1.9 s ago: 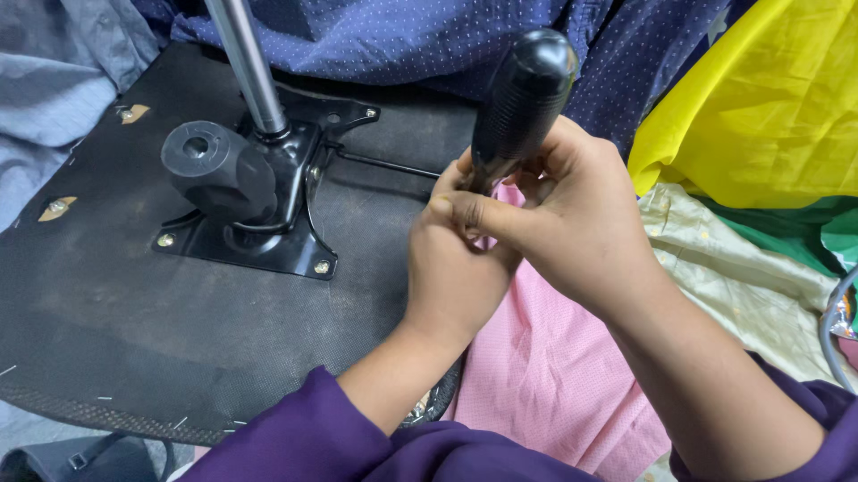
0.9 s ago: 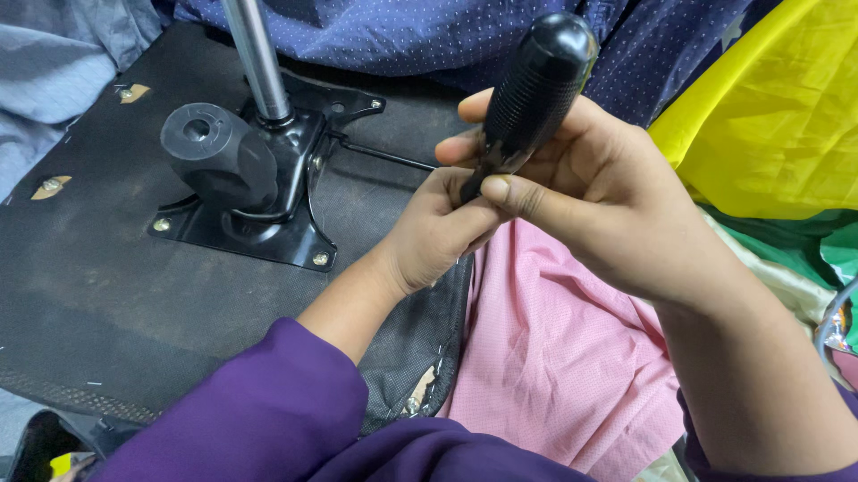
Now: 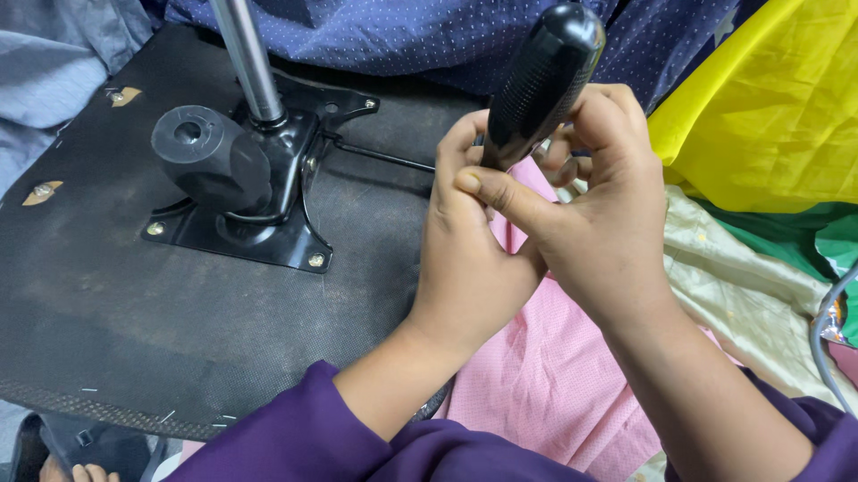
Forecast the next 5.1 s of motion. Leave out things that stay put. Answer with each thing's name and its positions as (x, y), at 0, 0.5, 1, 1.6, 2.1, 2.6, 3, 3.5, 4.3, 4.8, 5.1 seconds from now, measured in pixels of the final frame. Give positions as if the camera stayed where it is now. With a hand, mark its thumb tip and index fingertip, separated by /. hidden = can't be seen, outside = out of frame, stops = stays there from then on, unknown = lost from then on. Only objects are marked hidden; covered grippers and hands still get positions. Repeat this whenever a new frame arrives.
black-handled screwdriver: (509, 142) (564, 177) (513, 151) (494, 147) (523, 147) (495, 138) (498, 139) (498, 152) (487, 138) (492, 140) (515, 138)
left hand: (568, 224)/(504, 123) (577, 219)/(571, 200) (525, 198)/(528, 194) (555, 214)/(491, 147) (552, 177)/(541, 174) (529, 178)/(511, 188) (529, 198)/(502, 149) (530, 177)/(532, 162) (510, 195)/(494, 198) (516, 206)/(496, 217) (531, 196)/(530, 208)
right hand: (472, 187)/(523, 130) (481, 196)/(503, 121) (508, 197)/(505, 69) (472, 188)/(475, 101) (479, 178)/(499, 113) (512, 162)/(480, 104) (477, 182)/(484, 122) (473, 204)/(468, 128) (494, 181)/(467, 115) (518, 148)/outside (510, 146)/(532, 20)

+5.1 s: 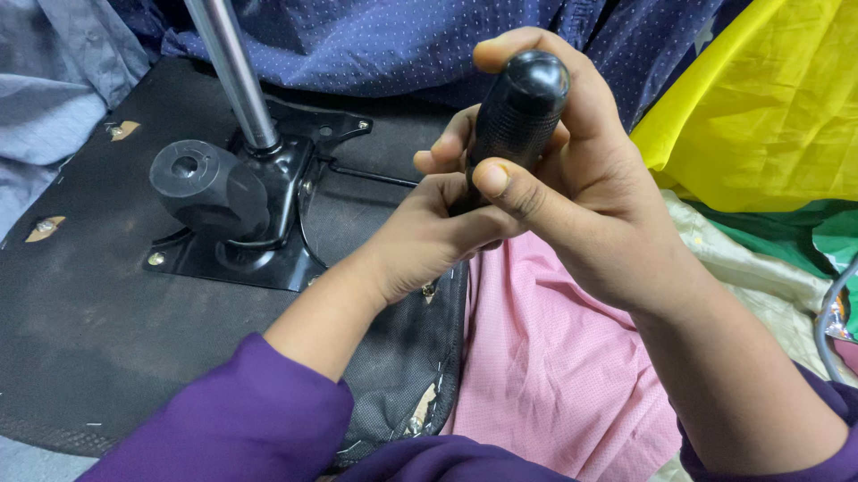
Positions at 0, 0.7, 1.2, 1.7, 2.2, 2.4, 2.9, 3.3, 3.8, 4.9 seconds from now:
black-handled screwdriver: (493, 163) (494, 158) (516, 169) (523, 149) (501, 147) (496, 148) (496, 142) stops
left hand: (515, 215)/(517, 226) (546, 193)/(533, 147) (536, 235)/(531, 204) (534, 226)/(525, 190) (434, 308)/(429, 292) (432, 304)/(428, 287) (437, 299)/(430, 290) (433, 301)/(434, 289) (439, 300)/(440, 286) (556, 164)/(547, 156)
right hand: (483, 177)/(497, 58) (462, 164)/(511, 47) (473, 188)/(483, 136) (498, 163)/(508, 94) (490, 168)/(563, 13) (484, 164)/(549, 12) (485, 167)/(539, 10) (483, 160)/(546, 6) (462, 160)/(542, 13) (469, 151)/(540, 26)

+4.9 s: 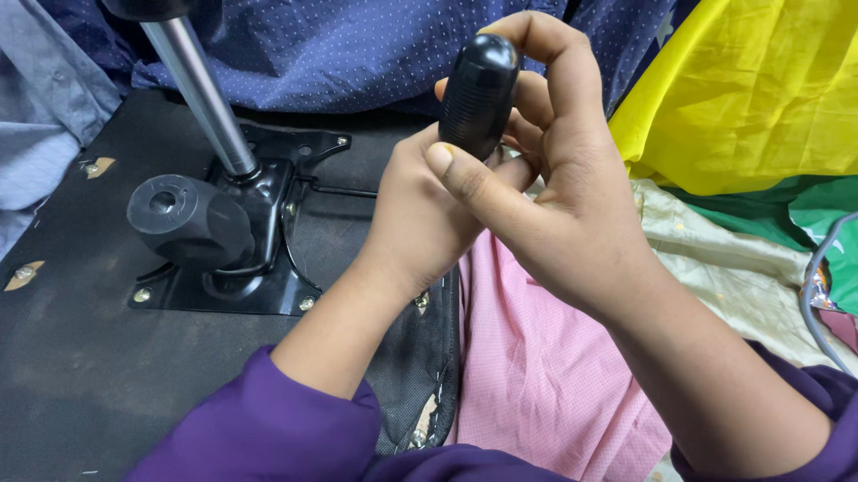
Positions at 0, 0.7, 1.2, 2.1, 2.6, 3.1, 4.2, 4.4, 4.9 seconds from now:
black-handled screwdriver: (466, 142) (486, 151) (487, 151) (484, 134) (474, 141) (462, 144) (470, 146) (479, 154) (455, 140)
left hand: (531, 163)/(521, 156) (526, 198)/(519, 200) (553, 189)/(502, 101) (537, 163)/(521, 165) (523, 187)/(509, 170) (519, 191)/(503, 151) (509, 205)/(475, 122) (535, 200)/(505, 134) (520, 142)/(507, 158)
right hand: (440, 160)/(496, 30) (531, 97)/(507, 35) (515, 101)/(505, 44) (473, 145)/(459, 99) (459, 154)/(438, 112) (442, 166)/(424, 138) (434, 151)/(466, 61) (437, 160)/(465, 73) (521, 138)/(513, 110)

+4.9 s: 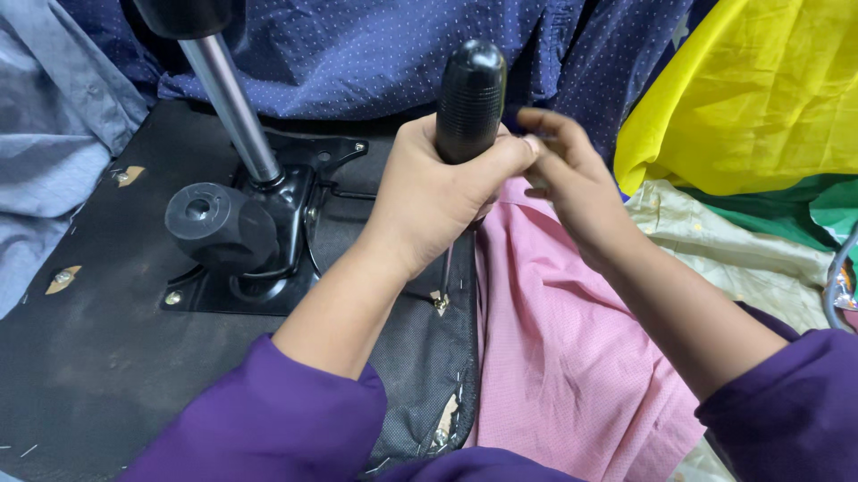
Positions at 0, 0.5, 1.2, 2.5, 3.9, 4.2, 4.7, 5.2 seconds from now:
black-handled screwdriver: (464, 147) (435, 145) (439, 168) (512, 181) (422, 220) (276, 229) (335, 252) (357, 242)
long silver bolt: hidden hidden hidden hidden (473, 212) (437, 225) (440, 219) (473, 243)
long silver bolt: hidden hidden hidden hidden (467, 224) (455, 340) stops
left hand: (528, 148)/(516, 163) (498, 149)/(471, 171) (525, 133)/(481, 155) (603, 204)/(547, 215) (476, 219)/(462, 225) (329, 208)/(337, 223) (365, 245)/(364, 259) (381, 244)/(386, 253)
right hand: (527, 142)/(519, 114) (456, 266)/(429, 253) (441, 276)/(425, 270) (474, 348)/(473, 327) (488, 212)/(472, 222) (450, 222)/(440, 215) (447, 209)/(435, 210) (490, 241)/(480, 235)

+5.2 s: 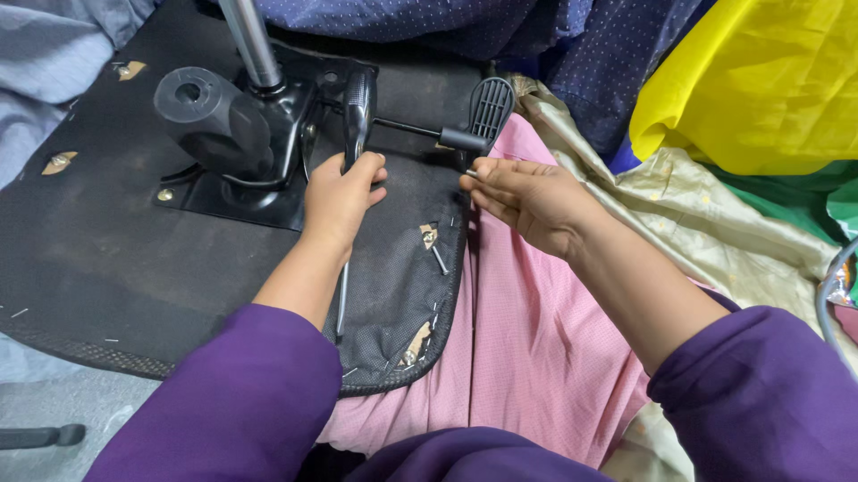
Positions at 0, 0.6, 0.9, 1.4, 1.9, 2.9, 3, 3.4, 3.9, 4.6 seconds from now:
black-handled screwdriver: (354, 153) (359, 152) (321, 145) (313, 131) (341, 106) (356, 116) (358, 112) (361, 115) stops
long silver bolt: (472, 173) (454, 151) (424, 125) (417, 90) hidden hidden (387, 63) (380, 67) (378, 63) (374, 57)
left hand: (378, 157)/(382, 171) (383, 152)/(383, 178) (336, 144)/(349, 165) (329, 132)/(346, 161) (358, 108)/(362, 136) (374, 116)/(370, 132) (374, 116)/(370, 132) (376, 119)/(374, 131) stops
right hand: (489, 171)/(479, 166) (467, 147)/(461, 139) (435, 114)/(433, 107) (422, 91)/(426, 75) (396, 106)/(387, 93) (394, 77)/(392, 59) (386, 69)/(390, 56) (382, 64)/(381, 55) (385, 58)/(384, 51) (375, 60)/(369, 47)

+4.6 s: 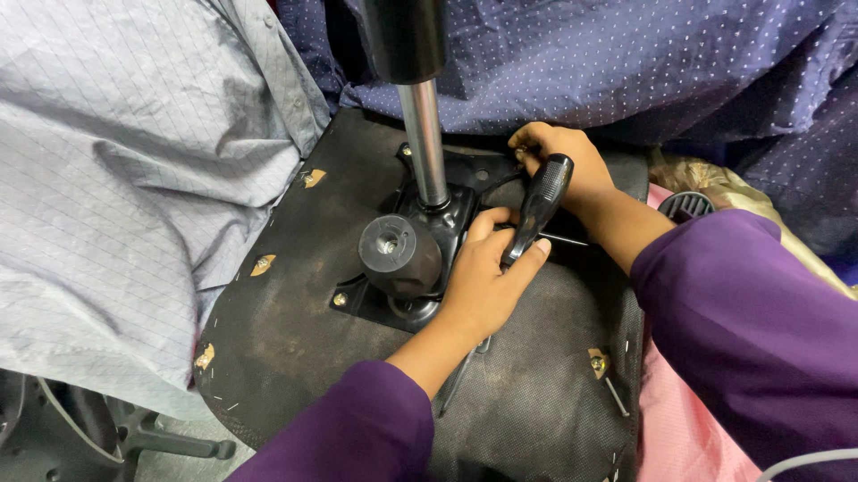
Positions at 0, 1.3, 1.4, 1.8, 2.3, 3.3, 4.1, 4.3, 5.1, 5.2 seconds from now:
black-handled screwdriver: (526, 236) (494, 241) stops
left hand: (544, 247)/(534, 247) (504, 253)/(510, 263) (505, 253)/(511, 265) (507, 254)/(508, 271) (509, 257)/(514, 269) (510, 252)/(514, 267) (509, 257)/(513, 272) stops
right hand: (521, 154)/(515, 141) (525, 156)/(528, 144) (524, 160)/(524, 148) (515, 162)/(518, 150) (525, 163)/(526, 153) (519, 159)/(520, 145) (514, 166)/(524, 156) (522, 163)/(525, 152) (514, 163)/(517, 146) (515, 162)/(518, 149)

